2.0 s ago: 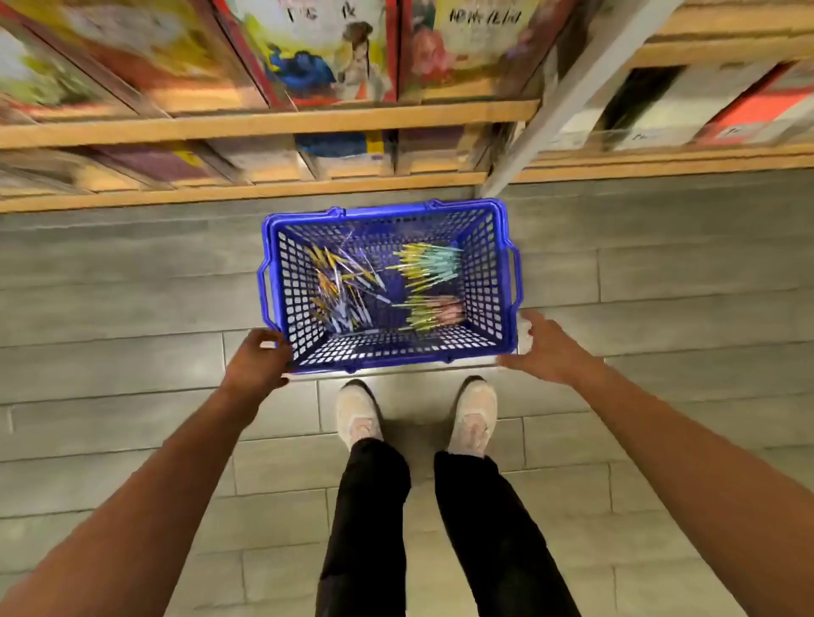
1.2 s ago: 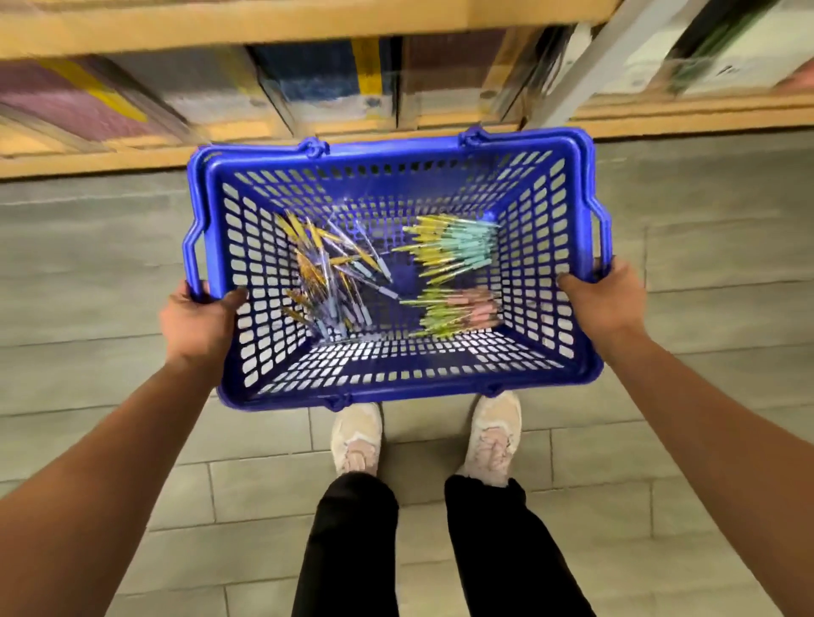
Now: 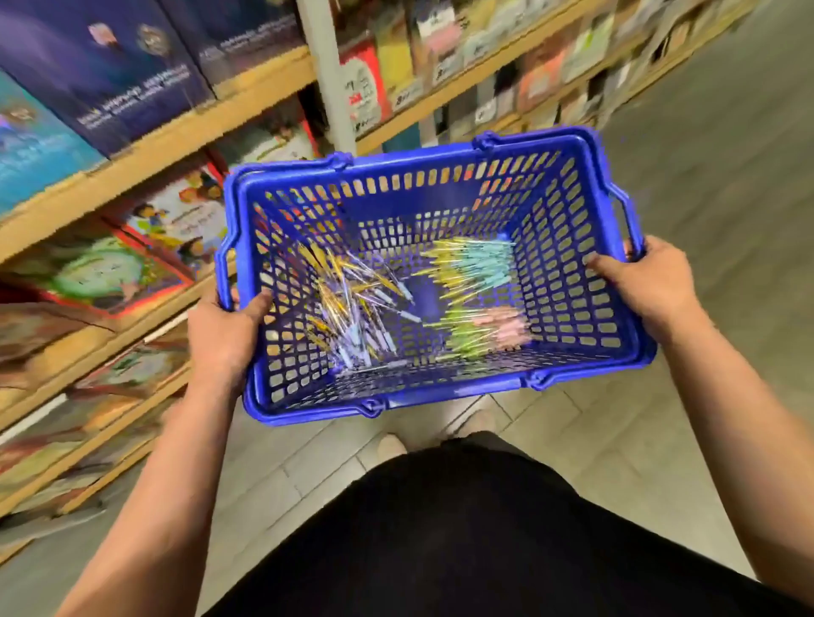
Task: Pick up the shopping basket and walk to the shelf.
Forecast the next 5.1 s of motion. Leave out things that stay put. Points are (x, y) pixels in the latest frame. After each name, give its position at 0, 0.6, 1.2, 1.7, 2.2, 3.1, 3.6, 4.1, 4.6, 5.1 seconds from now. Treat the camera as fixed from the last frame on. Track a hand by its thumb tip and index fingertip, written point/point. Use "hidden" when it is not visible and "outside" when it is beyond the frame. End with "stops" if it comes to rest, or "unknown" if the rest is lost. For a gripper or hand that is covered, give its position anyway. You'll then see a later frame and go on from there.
blue plastic shopping basket: (430, 280) (761, 239) outside outside outside outside outside outside outside outside
left hand: (268, 295)/(259, 299) (601, 154)/(580, 146) (750, 51)/(739, 45) outside outside outside outside outside outside outside
right hand: (586, 260)/(605, 259) outside outside outside outside outside outside outside outside outside

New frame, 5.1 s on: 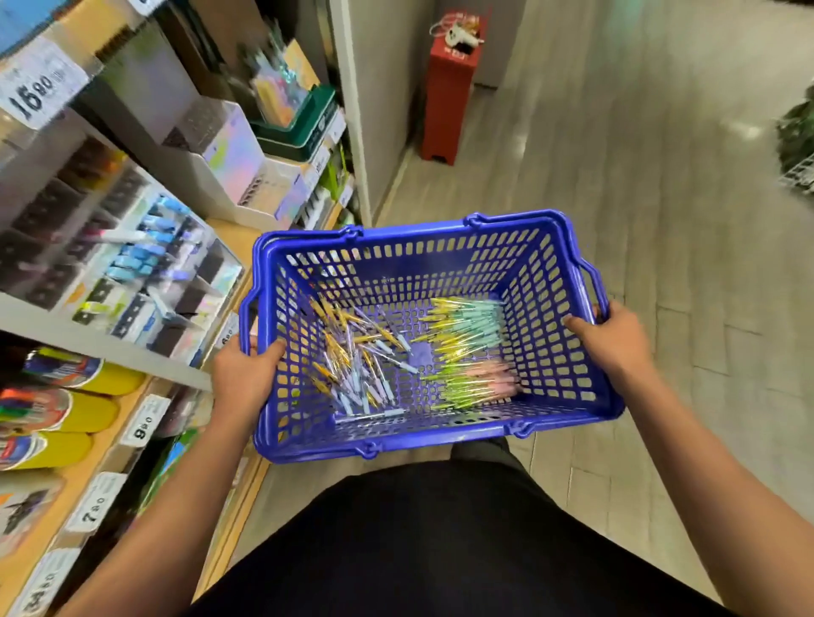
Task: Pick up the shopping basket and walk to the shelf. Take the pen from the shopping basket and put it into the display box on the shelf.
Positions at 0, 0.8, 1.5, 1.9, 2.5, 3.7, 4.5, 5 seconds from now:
blue plastic shopping basket: (427, 337) (408, 268) (415, 298) (387, 312) (363, 345) (346, 348) (352, 352) (352, 352)
left hand: (282, 338)/(268, 341) (337, 384)/(321, 395) (372, 411)/(364, 422) (360, 410)/(358, 414) (342, 413)/(337, 414) (329, 407)/(323, 414) (336, 378)/(340, 376) (355, 354)/(356, 352)
right hand: (562, 310)/(579, 306) (460, 177)/(465, 169) (446, 209)/(454, 195) (409, 234)/(418, 229) (383, 285)/(387, 281) (364, 297)/(366, 292) (357, 308)/(356, 310) (369, 335)/(366, 337)

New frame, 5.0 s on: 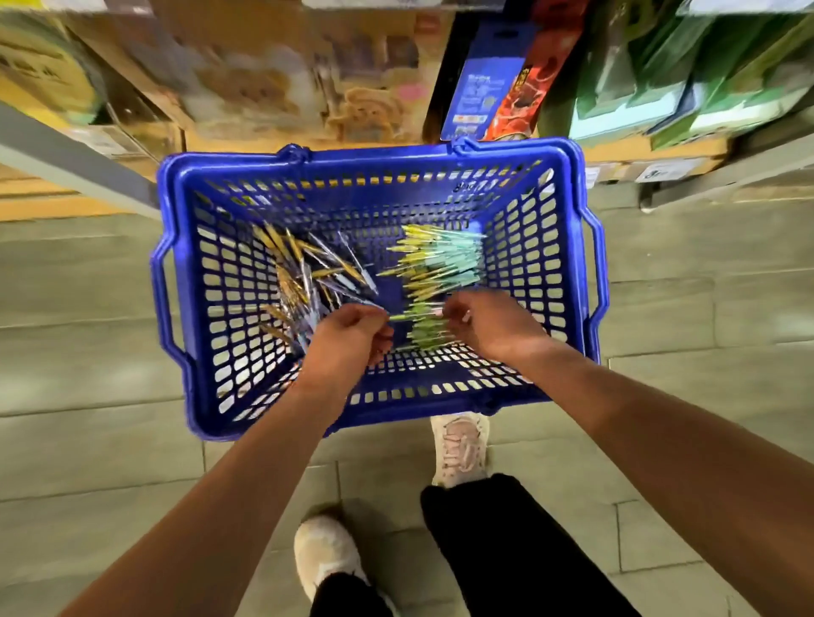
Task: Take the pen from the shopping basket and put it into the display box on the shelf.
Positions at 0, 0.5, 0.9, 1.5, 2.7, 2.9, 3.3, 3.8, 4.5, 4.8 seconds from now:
bunch of yellow and teal pens: hidden hidden hidden (335, 297) (352, 277) (351, 278) (346, 278) (346, 274) (339, 274) (339, 274)
left hand: (377, 316)/(384, 319) (372, 304)/(378, 308) (365, 266)/(370, 270) (343, 261)/(355, 269) (358, 238)/(370, 247) (354, 242)/(366, 247) (349, 249)/(359, 245) (356, 244)/(363, 245) (351, 243)/(359, 242) (350, 235)/(357, 235)
right hand: (447, 320)/(441, 312) (432, 278)/(430, 278) (378, 275)/(377, 268) (448, 296)/(439, 289) (378, 277)/(379, 274) (357, 281)/(356, 278) (437, 292)/(425, 281) (453, 284)/(435, 279) (461, 290)/(445, 285) (381, 271)/(384, 269)

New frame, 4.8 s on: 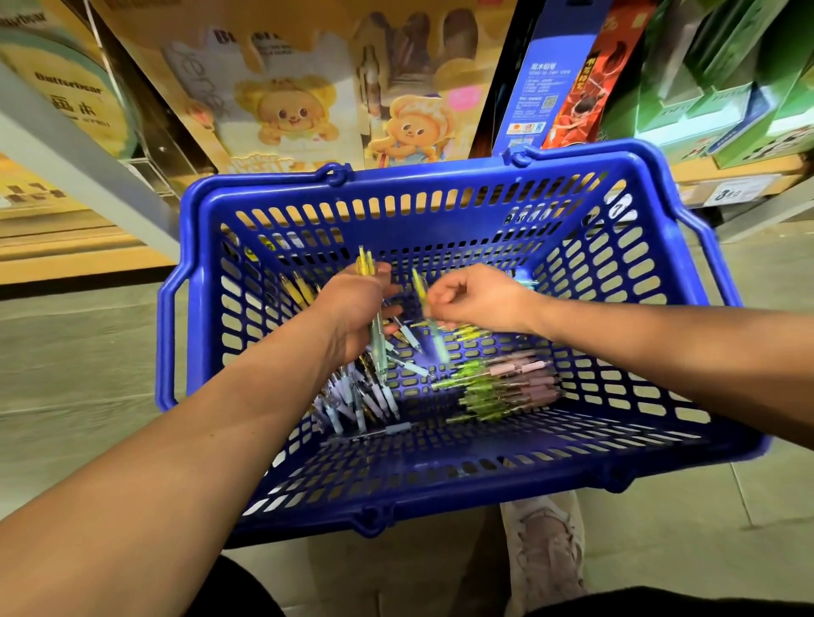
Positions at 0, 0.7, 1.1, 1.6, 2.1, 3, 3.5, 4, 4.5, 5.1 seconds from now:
bunch of yellow and teal pens: (375, 318) (367, 323) (372, 320) (379, 322) (376, 315) (372, 320) (358, 316) (363, 318) (382, 322) (354, 321)
left hand: (389, 269)/(394, 273) (378, 278)/(383, 282) (386, 279)/(395, 286) (389, 278)/(396, 285) (383, 275)/(391, 279) (381, 272)/(365, 282) (384, 270)/(359, 281) (376, 278)/(376, 282) (395, 280)/(393, 293) (375, 287)/(374, 293)
right hand: (424, 314)/(428, 312) (493, 343)/(475, 335) (474, 324)/(466, 327) (390, 303)/(384, 294) (510, 344)/(491, 341) (384, 307)/(379, 300) (482, 327)/(477, 325) (475, 316)/(475, 323) (391, 307)/(392, 301) (467, 331)/(443, 324)

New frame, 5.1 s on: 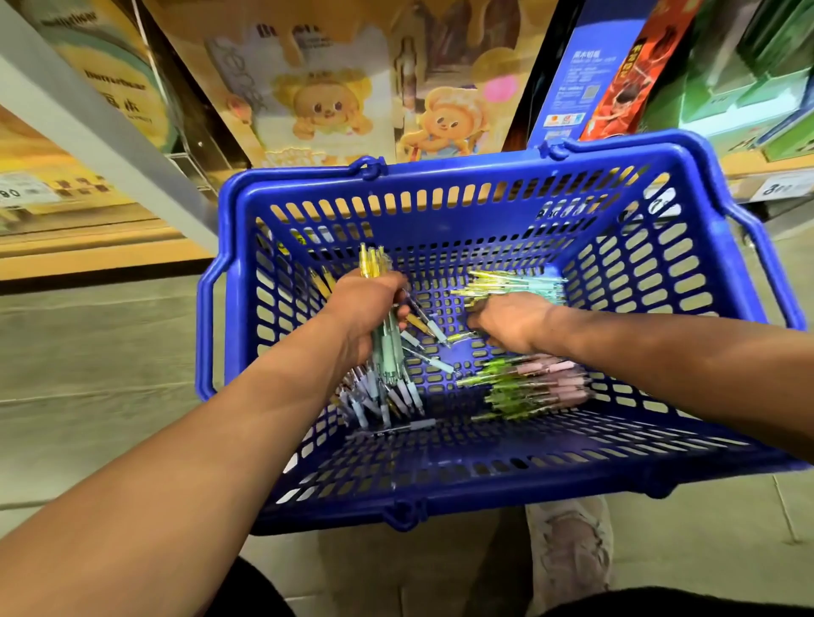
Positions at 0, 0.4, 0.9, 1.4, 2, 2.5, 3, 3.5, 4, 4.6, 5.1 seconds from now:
bunch of yellow and teal pens: (383, 317) (391, 312) (407, 320) (410, 319) (412, 318) (410, 314) (407, 308) (410, 313) (405, 314) (405, 305) (410, 321)
yellow and teal pen: hidden hidden hidden hidden hidden hidden hidden hidden hidden (475, 313) (458, 299)
left hand: (404, 284)/(403, 289) (407, 275)/(411, 279) (427, 286)/(417, 293) (439, 290)/(431, 298) (455, 290)/(440, 298) (443, 288)/(441, 297) (434, 271)/(437, 280) (439, 275)/(430, 286) (437, 280)/(426, 292) (433, 280)/(431, 285) (440, 274)/(440, 281)
right hand: (494, 329)/(469, 322) (479, 311)/(472, 300) (424, 320)/(417, 299) (536, 310)/(505, 303) (545, 313)/(510, 292) (528, 312)/(505, 309) (452, 284)/(449, 294) (453, 276)/(444, 270) (522, 309)/(483, 295) (467, 298)/(463, 297) (457, 272)/(454, 275)

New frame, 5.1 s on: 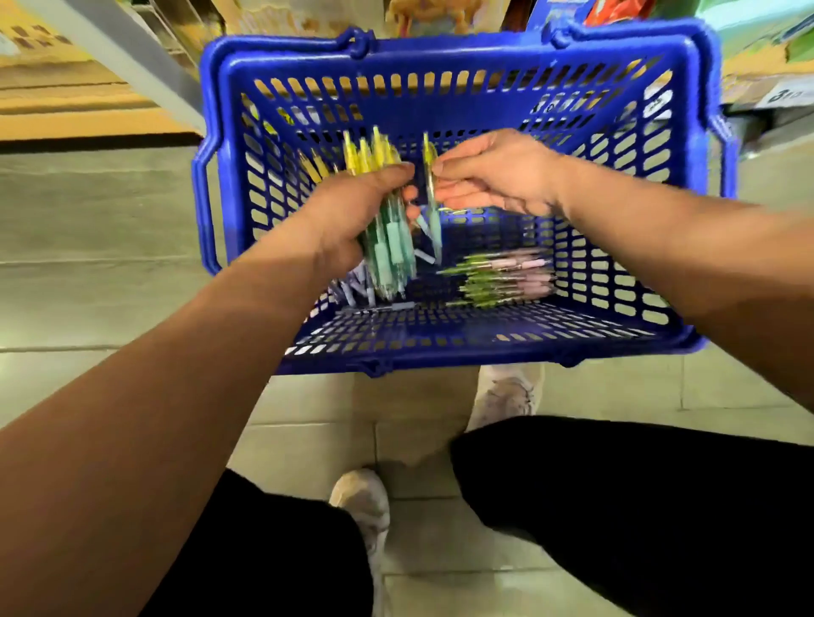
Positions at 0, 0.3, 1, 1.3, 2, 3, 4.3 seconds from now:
bunch of yellow and teal pens: (383, 219) (322, 212) hidden hidden hidden hidden hidden
yellow and teal pen: (432, 200) (548, 251) hidden hidden hidden hidden hidden
left hand: (413, 174)/(413, 181) (407, 133)/(403, 152) unknown
right hand: (433, 172)/(430, 175) (543, 193)/(548, 185) unknown

